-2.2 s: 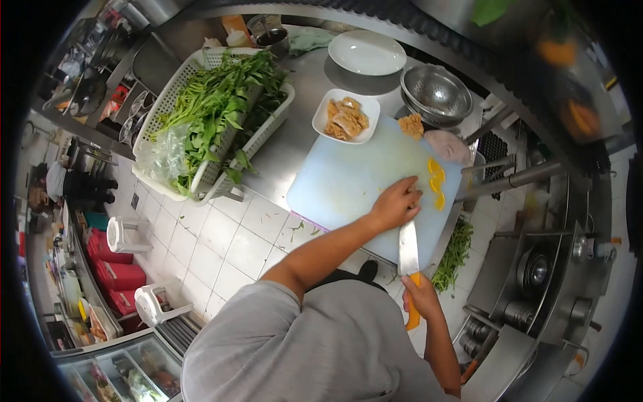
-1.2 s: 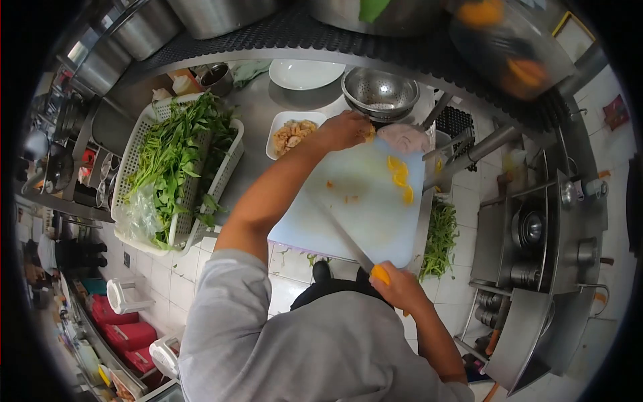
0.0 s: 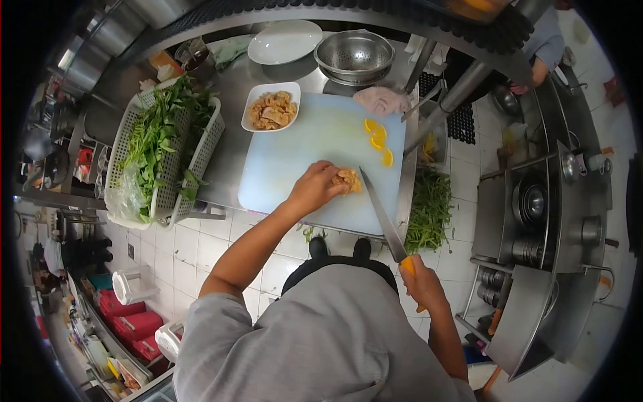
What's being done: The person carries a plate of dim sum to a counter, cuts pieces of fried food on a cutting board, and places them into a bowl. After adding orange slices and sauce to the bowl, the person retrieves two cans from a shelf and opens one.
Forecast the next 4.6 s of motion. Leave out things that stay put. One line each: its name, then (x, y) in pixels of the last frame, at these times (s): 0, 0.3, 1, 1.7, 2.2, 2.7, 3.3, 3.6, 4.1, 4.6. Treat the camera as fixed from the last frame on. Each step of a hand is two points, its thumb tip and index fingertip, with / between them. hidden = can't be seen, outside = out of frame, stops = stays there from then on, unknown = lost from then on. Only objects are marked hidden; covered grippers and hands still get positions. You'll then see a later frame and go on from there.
knife with orange handle: (392, 237) (389, 224) (344, 180) (359, 203) (358, 195) (367, 240) (268, 144) (337, 189) (365, 179) (354, 154)
piece of fried food: (348, 181) (347, 182) (349, 179) (352, 176) (341, 182) (358, 167) (279, 113) (270, 108) hidden hidden
left hand: (343, 185)/(338, 167) (337, 191)/(343, 176) (337, 192)/(341, 175) (338, 186)/(339, 175) (333, 195)/(330, 174) (364, 188)/(367, 162) (286, 96)/(282, 84) (257, 77)/(257, 73) (273, 129)/(272, 118) (287, 174)/(286, 162)
right hand: (401, 268)/(408, 263) (407, 253)/(420, 249) (369, 211)/(382, 203) (390, 241)/(406, 233) (378, 227)/(393, 222) (377, 259)/(381, 264) (303, 164)/(310, 172) (362, 219)/(370, 223) (386, 218)/(395, 202) (363, 186)/(365, 171)

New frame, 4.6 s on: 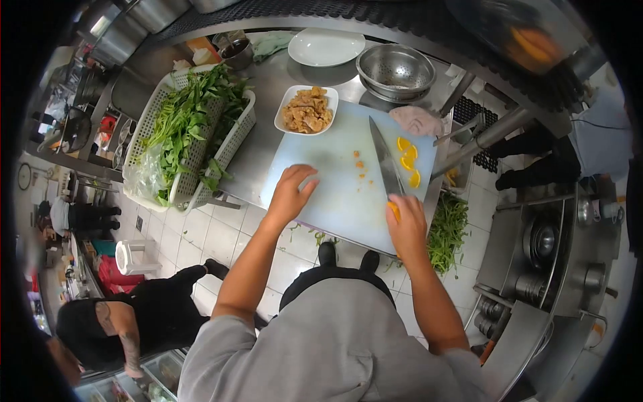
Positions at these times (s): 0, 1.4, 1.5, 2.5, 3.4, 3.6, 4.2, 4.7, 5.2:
knife with orange handle: (390, 179) (394, 193) stops
left hand: (315, 181)/(316, 169) (241, 212)/(243, 205) (243, 211)/(245, 202) (291, 123)/(288, 106) (295, 113)/(296, 102) (285, 110)/(286, 100) (278, 133)/(278, 123) (401, 143)/(404, 134) (397, 135)/(402, 124)
right hand: (388, 206)/(393, 192) (347, 178)/(351, 175) (333, 185)/(337, 183) (317, 91)/(310, 86) (310, 88)/(313, 87) (292, 93)/(299, 81) (299, 99)/(306, 81) (413, 152)/(421, 150) (407, 150)/(413, 144)

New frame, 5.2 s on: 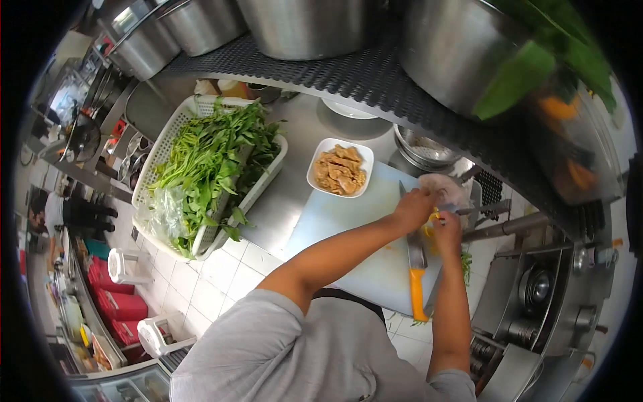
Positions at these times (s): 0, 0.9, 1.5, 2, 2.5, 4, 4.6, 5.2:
orange slice: (432, 216) (333, 161) stops
orange slice: (438, 219) (345, 153) stops
orange slice: (428, 230) hidden hidden (433, 234) hidden (411, 207) (334, 171) (336, 168)
orange slice: (436, 246) (436, 246) (436, 246) (436, 246) (443, 243) (429, 228) (353, 173) (354, 173)
left hand: (427, 206)/(433, 196) (328, 150)/(329, 148) (322, 148)/(323, 143) (428, 232)/(430, 223) (435, 241)/(433, 233) (401, 207)/(406, 201) (329, 174)/(330, 170) (334, 174)/(334, 166)
right hand: (432, 218)/(438, 213) (346, 145)/(343, 144) (374, 162)/(373, 159) (444, 251)/(448, 248) (429, 242)/(440, 240) (432, 228)/(434, 227) (359, 171)/(359, 164) (359, 171)/(364, 163)

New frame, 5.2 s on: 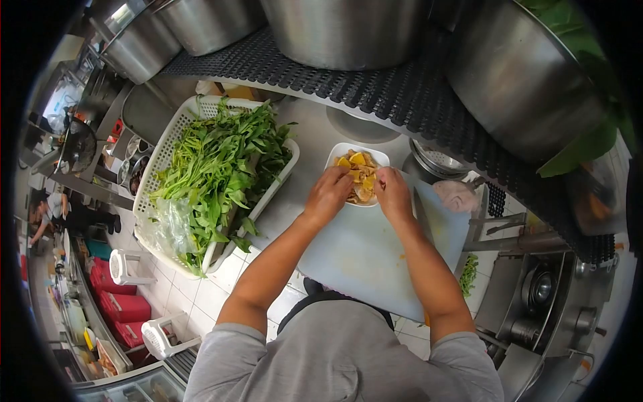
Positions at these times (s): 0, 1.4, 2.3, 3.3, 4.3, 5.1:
orange sauce squeeze bottle: hidden (213, 71) (228, 72) (409, 187) (396, 237) (424, 201)
left hand: (351, 183)/(351, 175) (233, 314)/(232, 314) (229, 336)/(232, 336) (252, 315)/(254, 316) (254, 323)/(255, 323) (258, 328)/(259, 328)
right hand: (375, 179)/(380, 171) (231, 44)/(227, 49) (224, 49)/(232, 41) (455, 174)/(466, 149) (384, 249)/(414, 209) (413, 206)/(399, 171)

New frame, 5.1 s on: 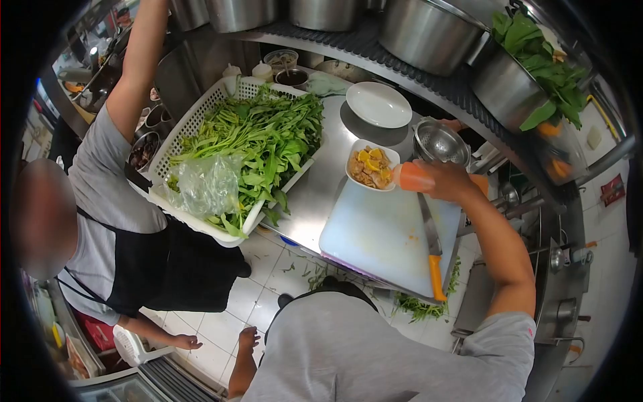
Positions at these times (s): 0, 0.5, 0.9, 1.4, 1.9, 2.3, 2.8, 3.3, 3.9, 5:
orange sauce squeeze bottle: (438, 180) (441, 164) (439, 154) (437, 161) (434, 162) (424, 151) (441, 161) (432, 143) (425, 134) (421, 149)
right hand: (429, 185)/(418, 158) (436, 170)/(423, 143) (425, 161)/(416, 136) (427, 164)/(417, 143) (424, 167)/(413, 146) (414, 157)/(402, 132) (428, 170)/(420, 148) (420, 151)/(412, 130) (417, 144)/(410, 128) (414, 154)/(400, 140)

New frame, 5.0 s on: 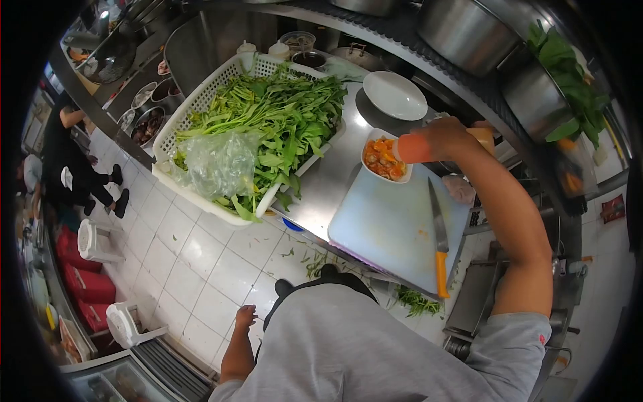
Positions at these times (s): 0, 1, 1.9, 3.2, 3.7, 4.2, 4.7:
orange sauce squeeze bottle: (442, 145) (455, 165) (456, 151) (445, 147) (334, 68) (301, 60) (270, 55)
left hand: (254, 304)/(255, 305) (253, 306)/(255, 307) (255, 306)/(256, 308) (224, 296)/(226, 298) (216, 292)/(219, 293) (237, 329)/(241, 330) (246, 329)/(247, 330)
right hand: (434, 149)/(421, 134) (451, 173)/(434, 151) (450, 155)/(434, 136) (442, 138)/(450, 120) (378, 39)/(385, 36) (296, 21)/(303, 18) (275, 23)/(281, 20)

